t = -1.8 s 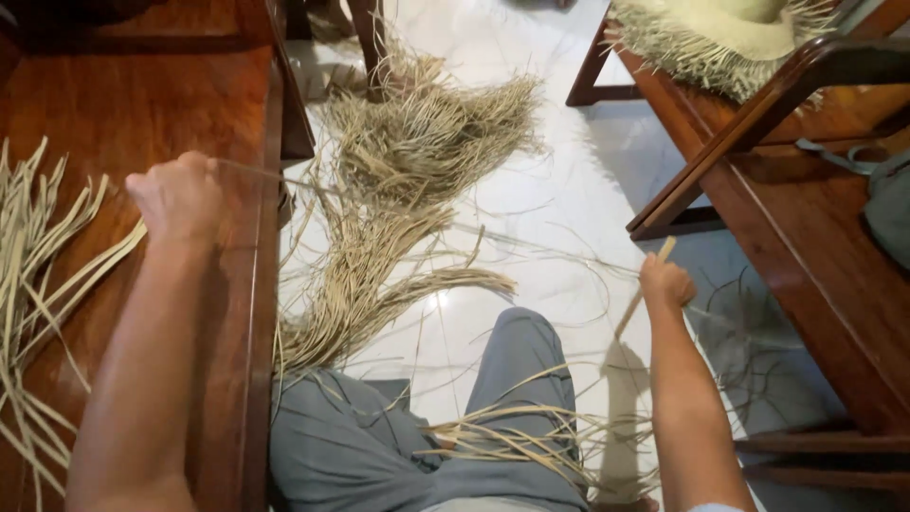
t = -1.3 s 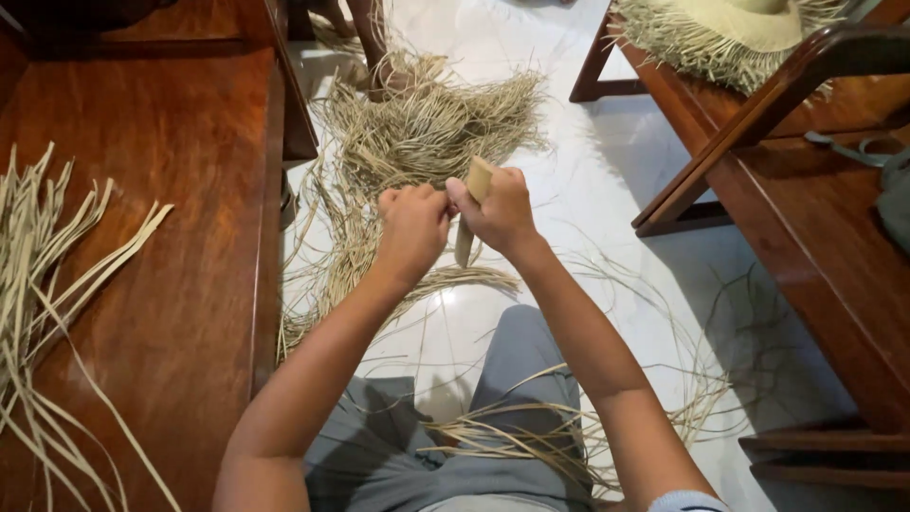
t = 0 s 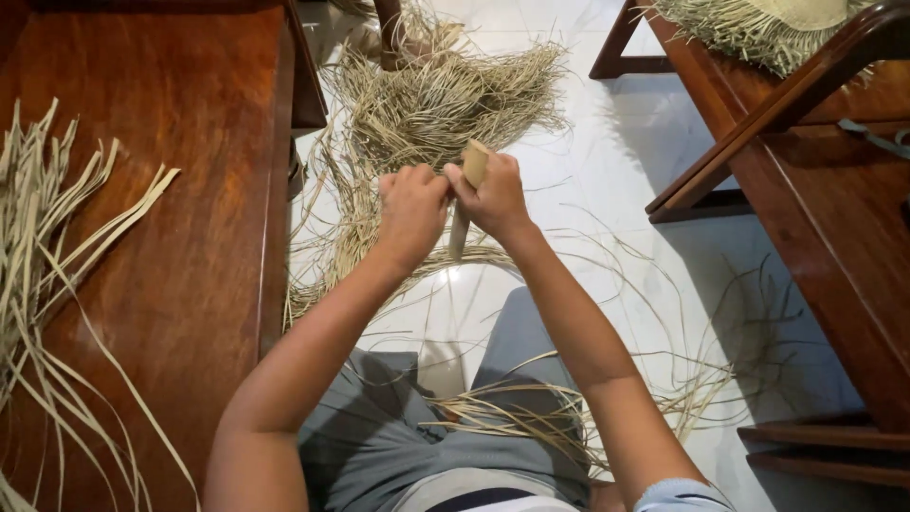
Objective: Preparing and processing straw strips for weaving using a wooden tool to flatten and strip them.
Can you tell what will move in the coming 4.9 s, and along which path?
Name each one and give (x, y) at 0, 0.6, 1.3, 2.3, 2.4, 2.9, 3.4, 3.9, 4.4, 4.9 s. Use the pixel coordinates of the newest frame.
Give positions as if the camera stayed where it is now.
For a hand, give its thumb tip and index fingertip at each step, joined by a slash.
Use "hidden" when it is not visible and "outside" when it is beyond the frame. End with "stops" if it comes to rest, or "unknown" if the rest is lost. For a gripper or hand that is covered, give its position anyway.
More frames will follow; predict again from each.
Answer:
flat bamboo scraping stick: (466, 199) (503, 195) (499, 199) (479, 210) (479, 209) (536, 232) (622, 230) (500, 252) (515, 196) (597, 230)
small bunch of straw strips: (448, 185) (456, 189) (427, 159) (434, 206) (436, 206) (420, 189) (260, 165) (443, 233) (455, 225) (380, 220)
left hand: (451, 193)/(443, 198) (418, 194)/(439, 210) (442, 171)/(458, 168) (470, 217)/(470, 229) (467, 218)/(468, 230) (386, 185)/(413, 190) (267, 192)/(304, 182) (458, 237)/(468, 243) (447, 230)/(464, 235) (392, 239)/(405, 245)
right hand: (445, 171)/(464, 170) (490, 167)/(504, 187) (477, 165)/(496, 183) (452, 185)/(482, 205) (454, 181)/(484, 205) (524, 204)/(540, 221) (610, 210)/(623, 222) (466, 230)/(456, 231) (520, 160)/(516, 182) (586, 195)/(598, 210)

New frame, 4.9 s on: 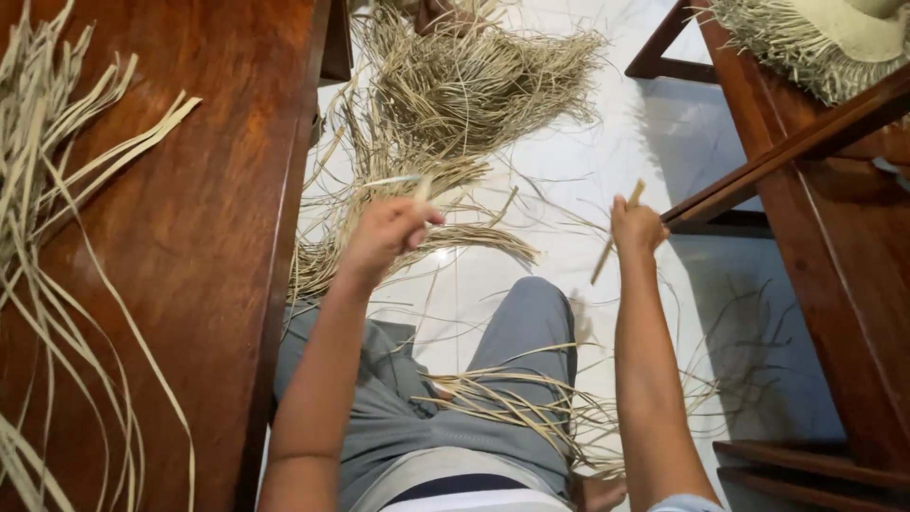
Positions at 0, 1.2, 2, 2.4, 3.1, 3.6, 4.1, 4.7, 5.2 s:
flat bamboo scraping stick: (617, 232) (598, 211) (563, 180) (668, 169) (492, 229) (557, 222) (492, 218) (491, 233) (618, 208)
small bunch of straw strips: (415, 186) (415, 179) (464, 202) (420, 198) (449, 202) (415, 201) (450, 193) (449, 205) (419, 248)
left hand: (424, 208)/(436, 217) (411, 186)/(418, 191) (451, 209)/(454, 217) (442, 216)/(448, 217) (474, 231)/(476, 241) (349, 192)/(366, 194) (489, 235)/(486, 233) (480, 246)/(480, 253) (418, 255)/(427, 266)
right hand: (614, 195)/(621, 212) (591, 184)/(601, 201) (586, 145)/(580, 167) (711, 147)/(672, 146) (474, 195)/(504, 214) (548, 189)/(559, 205) (479, 202)/(504, 216) (474, 210)/(499, 221) (624, 168)/(630, 188)

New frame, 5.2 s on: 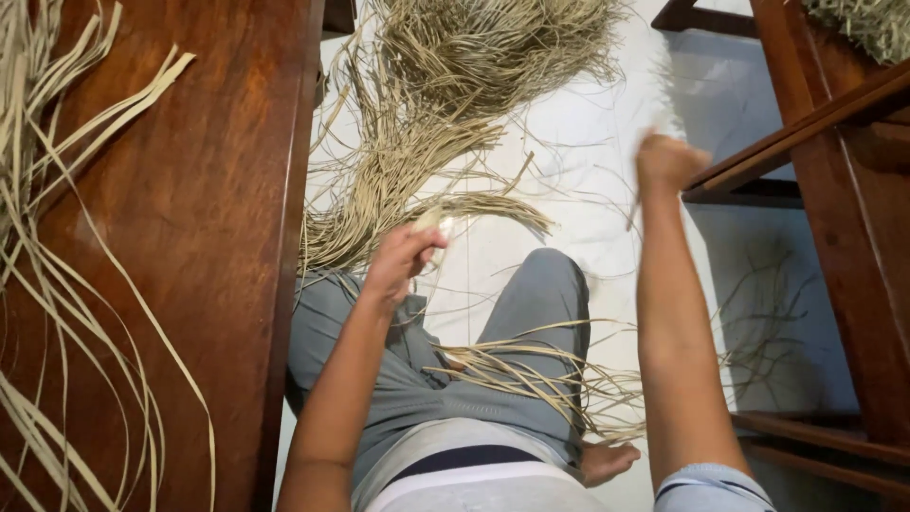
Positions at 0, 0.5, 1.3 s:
flat bamboo scraping stick: (643, 178) (535, 262) (643, 187)
small bunch of straw strips: (432, 222) (489, 233) (503, 238)
left hand: (431, 230)/(440, 241) (490, 232)/(502, 243) (503, 259)/(507, 273)
right hand: (652, 134)/(656, 156) (500, 252)/(498, 225) (632, 147)/(627, 169)

